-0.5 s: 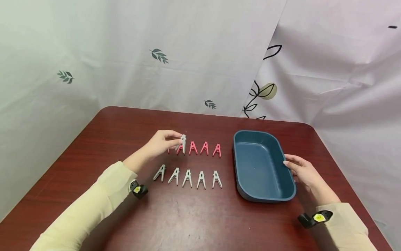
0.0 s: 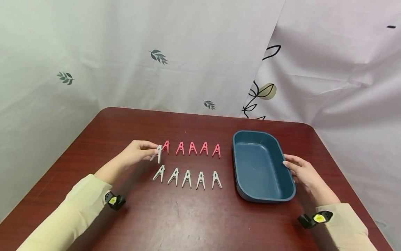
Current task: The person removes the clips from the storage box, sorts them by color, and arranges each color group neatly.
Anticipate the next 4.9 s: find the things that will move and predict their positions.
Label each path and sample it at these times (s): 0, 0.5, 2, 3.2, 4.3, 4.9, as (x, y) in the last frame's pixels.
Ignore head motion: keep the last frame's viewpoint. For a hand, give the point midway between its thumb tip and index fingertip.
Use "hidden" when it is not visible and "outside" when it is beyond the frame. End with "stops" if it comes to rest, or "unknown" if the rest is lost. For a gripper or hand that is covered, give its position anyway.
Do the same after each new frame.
white plastic clothespin: (158, 153) (148, 165) (144, 170) stops
left hand: (154, 152) (143, 163) (144, 147) (234, 151) (264, 194) (261, 198)

